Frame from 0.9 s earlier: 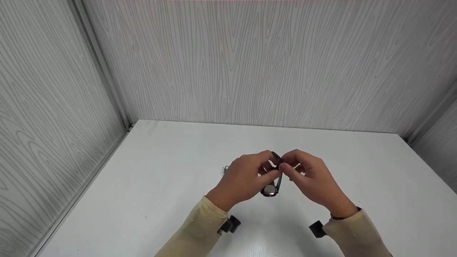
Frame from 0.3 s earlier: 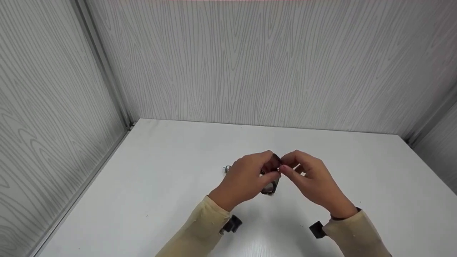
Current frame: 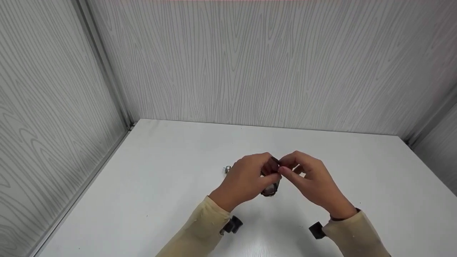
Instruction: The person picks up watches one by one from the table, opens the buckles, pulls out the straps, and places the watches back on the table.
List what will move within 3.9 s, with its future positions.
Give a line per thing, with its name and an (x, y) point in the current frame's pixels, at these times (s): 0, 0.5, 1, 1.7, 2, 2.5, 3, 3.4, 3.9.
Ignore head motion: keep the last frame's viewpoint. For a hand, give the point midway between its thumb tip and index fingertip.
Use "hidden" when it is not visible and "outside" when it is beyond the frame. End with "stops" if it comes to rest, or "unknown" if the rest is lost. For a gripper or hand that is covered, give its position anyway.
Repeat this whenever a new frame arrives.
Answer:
brown leather strap watch: (272, 183) (270, 186) (270, 191) (268, 192) (267, 192) (266, 194) (270, 187) (275, 191) (273, 187)
left hand: (276, 170) (275, 174) (275, 179) (274, 180) (273, 180) (273, 181) (279, 171) (279, 176) (275, 172)
right hand: (276, 165) (274, 168) (273, 174) (271, 174) (271, 174) (272, 175) (278, 166) stops

